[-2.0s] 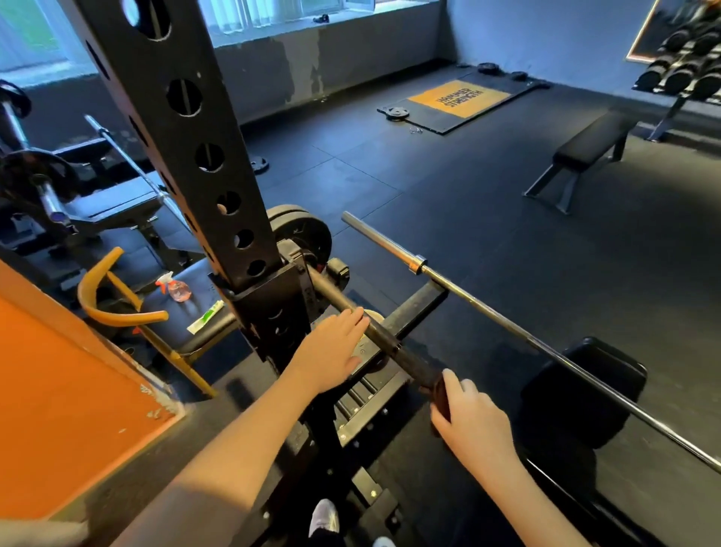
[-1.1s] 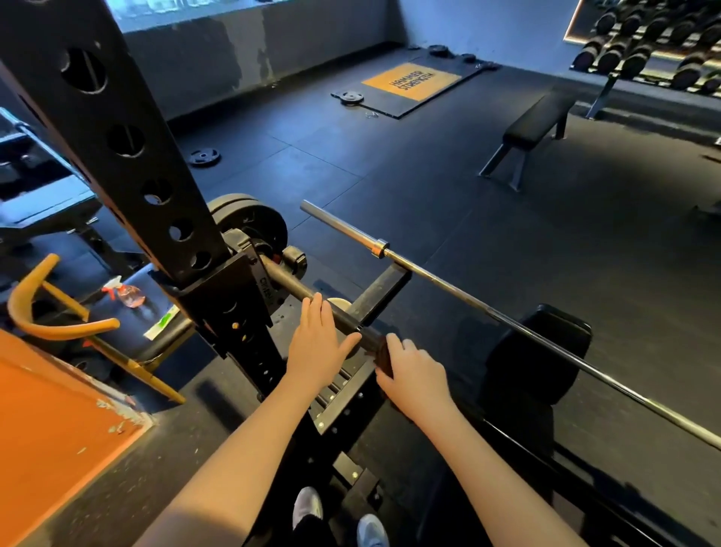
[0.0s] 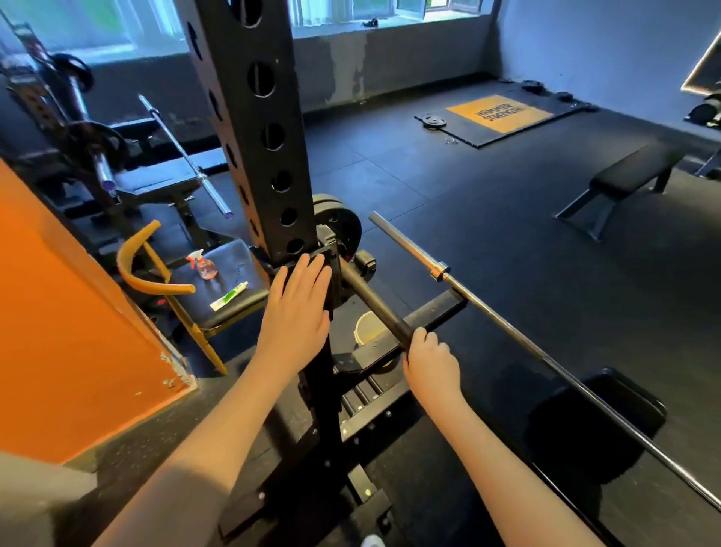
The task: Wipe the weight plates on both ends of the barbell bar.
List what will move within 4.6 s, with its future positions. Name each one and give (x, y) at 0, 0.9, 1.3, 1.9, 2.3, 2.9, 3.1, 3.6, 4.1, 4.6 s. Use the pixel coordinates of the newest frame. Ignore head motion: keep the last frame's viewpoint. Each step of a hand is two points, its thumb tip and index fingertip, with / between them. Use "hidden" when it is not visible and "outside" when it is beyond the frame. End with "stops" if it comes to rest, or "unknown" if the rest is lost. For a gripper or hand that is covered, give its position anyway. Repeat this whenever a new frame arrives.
reddish-brown cloth: (407, 344) (384, 316) (392, 320) (264, 413) (194, 413) (202, 303) (222, 267) (237, 244) (275, 199) (282, 203)
barbell loaded with black weight plates: (366, 293) (366, 293) (366, 293) (366, 293) (366, 293) (366, 293) (366, 293) (366, 293) (366, 293) (353, 247)
left hand: (321, 314)/(321, 269) (308, 303)/(309, 259) (321, 295)/(317, 251) (223, 385)/(230, 348) (141, 389)/(133, 393) (185, 278)/(192, 256) (208, 241)/(215, 222) (240, 208)/(249, 195) (269, 180)/(281, 167) (272, 197)/(291, 189)
right hand: (403, 346)/(415, 332) (378, 316)/(392, 303) (395, 334)/(398, 308) (269, 398)/(276, 382) (194, 395)/(203, 380) (207, 286)/(205, 280) (227, 252)/(228, 244) (247, 231)/(244, 227) (270, 186)/(287, 190) (276, 196)/(291, 201)

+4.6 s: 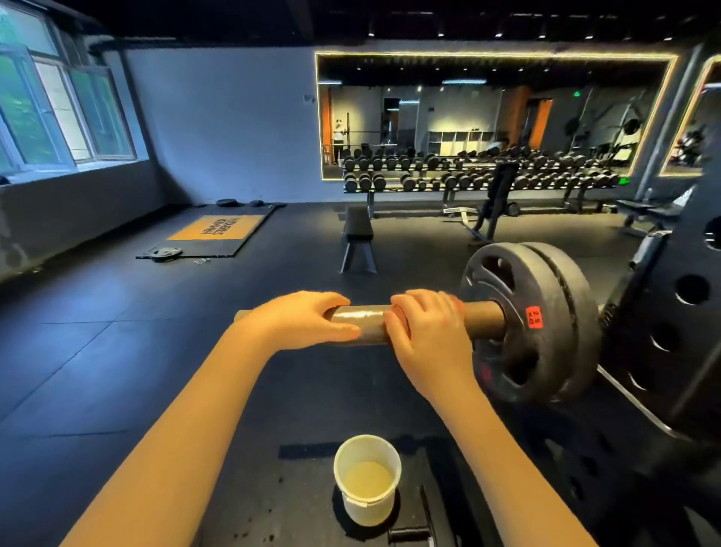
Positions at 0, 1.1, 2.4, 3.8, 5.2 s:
reddish-brown cloth: (397, 318) (432, 307) (423, 319) (407, 327) (470, 305)
left hand: (358, 325)/(354, 300) (348, 340)/(336, 312) (341, 342)/(328, 310) (325, 338)/(316, 313) (338, 344)/(331, 302)
right hand: (395, 307)/(394, 309) (430, 277)/(439, 283) (429, 305)/(426, 306) (405, 315)/(403, 305) (414, 305)/(409, 302)

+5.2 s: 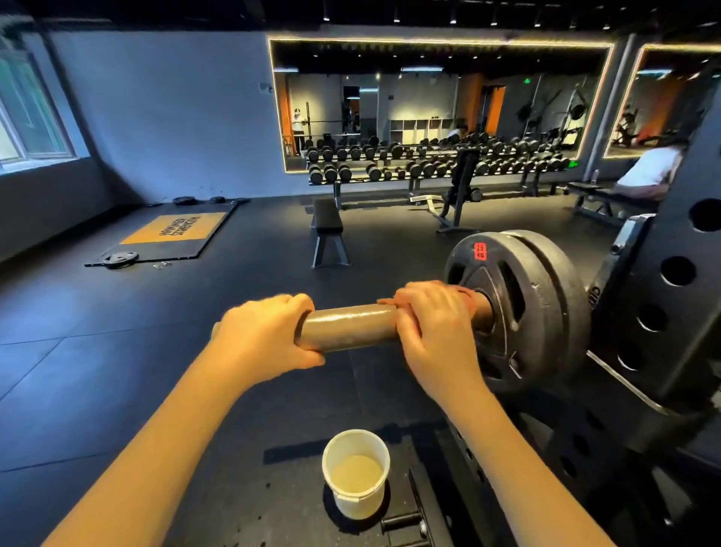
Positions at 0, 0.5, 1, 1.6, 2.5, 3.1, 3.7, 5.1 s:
reddish-brown cloth: (460, 300) (398, 317) (425, 307) (368, 316) (391, 328) (408, 316) (403, 328) (408, 295)
left hand: (324, 351)/(313, 307) (323, 347)/(302, 317) (300, 349)/(282, 325) (316, 351)/(297, 320) (304, 350)/(288, 319) (283, 350)/(270, 325) (302, 353)/(288, 323) (304, 346)/(292, 313)
right hand: (402, 305)/(396, 301) (404, 311)/(394, 303) (434, 293)/(426, 286) (368, 311)/(364, 299) (384, 309)/(379, 304) (408, 279)/(408, 284) (398, 316)/(394, 302) (396, 276)/(407, 278)

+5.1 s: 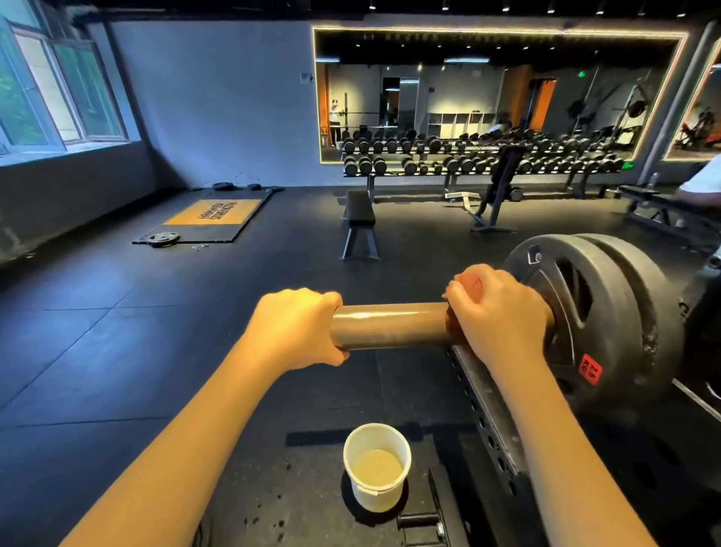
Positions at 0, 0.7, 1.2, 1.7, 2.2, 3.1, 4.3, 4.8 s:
reddish-brown cloth: (464, 295) (465, 310) (459, 302) (409, 307) (432, 324) (443, 310) (429, 319) (425, 314)
left hand: (352, 339)/(341, 304) (347, 346)/(336, 308) (349, 335)/(339, 304) (329, 340)/(320, 311) (347, 342)/(330, 307) (339, 347)/(327, 306) (323, 361)/(312, 322) (332, 353)/(320, 301)
right hand: (453, 275)/(462, 277) (453, 302)/(458, 283) (451, 278)/(455, 284) (400, 296)/(406, 292) (420, 324)/(418, 295) (434, 290)/(435, 281) (421, 318)/(416, 297) (421, 302)/(421, 286)

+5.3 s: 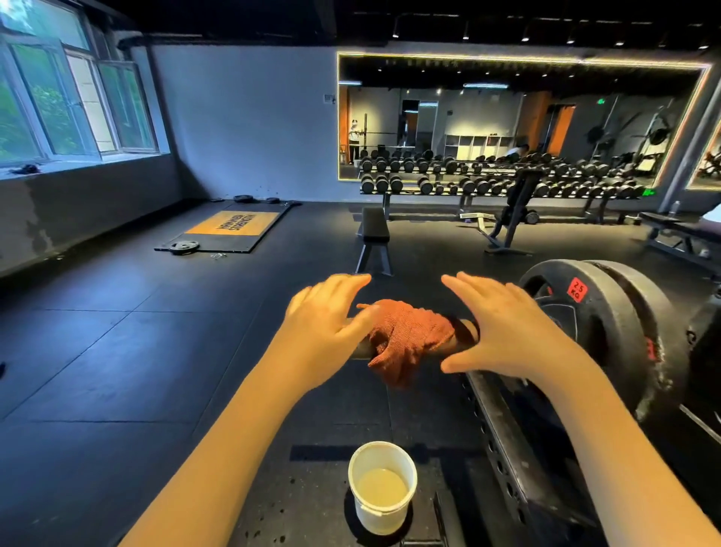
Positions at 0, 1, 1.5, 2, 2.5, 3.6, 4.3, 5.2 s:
reddish-brown cloth: (403, 335) (376, 321) (407, 334) (393, 321) (397, 342) (415, 350) (384, 363) (342, 366)
left hand: (378, 298)/(370, 265) (369, 316)/(358, 319) (413, 331)/(396, 324) (393, 319)/(384, 323) (393, 325)/(385, 331) (420, 312)/(409, 304) (394, 313)/(384, 314) (328, 304)/(324, 307)
right hand: (434, 359)/(439, 267) (439, 345)/(461, 326) (431, 355)/(437, 313) (419, 350)/(425, 313) (434, 337)/(447, 324) (430, 344)/(442, 322) (427, 358)/(425, 321) (432, 344)/(449, 321)

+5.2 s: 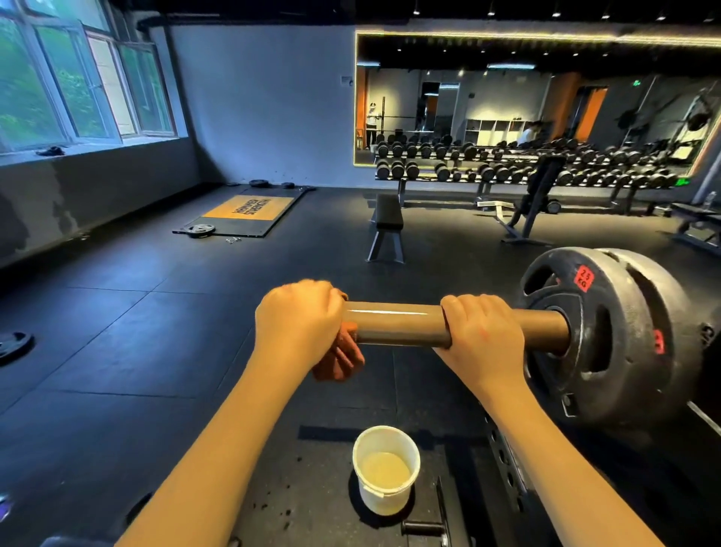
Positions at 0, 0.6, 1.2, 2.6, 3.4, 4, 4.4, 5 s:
reddish-brown cloth: (339, 350) (379, 353) (387, 347) (351, 322) (463, 304) (451, 311) (421, 316) (455, 340)
left hand: (326, 286)/(323, 290) (383, 298)/(374, 291) (397, 308)/(390, 296) (316, 281)/(323, 270) (347, 304)/(349, 301) (348, 298)/(347, 301) (352, 298)/(348, 298) (336, 301)/(339, 281)
right hand: (432, 330)/(450, 309) (444, 347)/(448, 306) (458, 309)/(475, 313) (343, 350)/(349, 305) (459, 306)/(471, 301) (458, 309)/(455, 304) (427, 319)/(427, 304) (461, 299)/(454, 301)

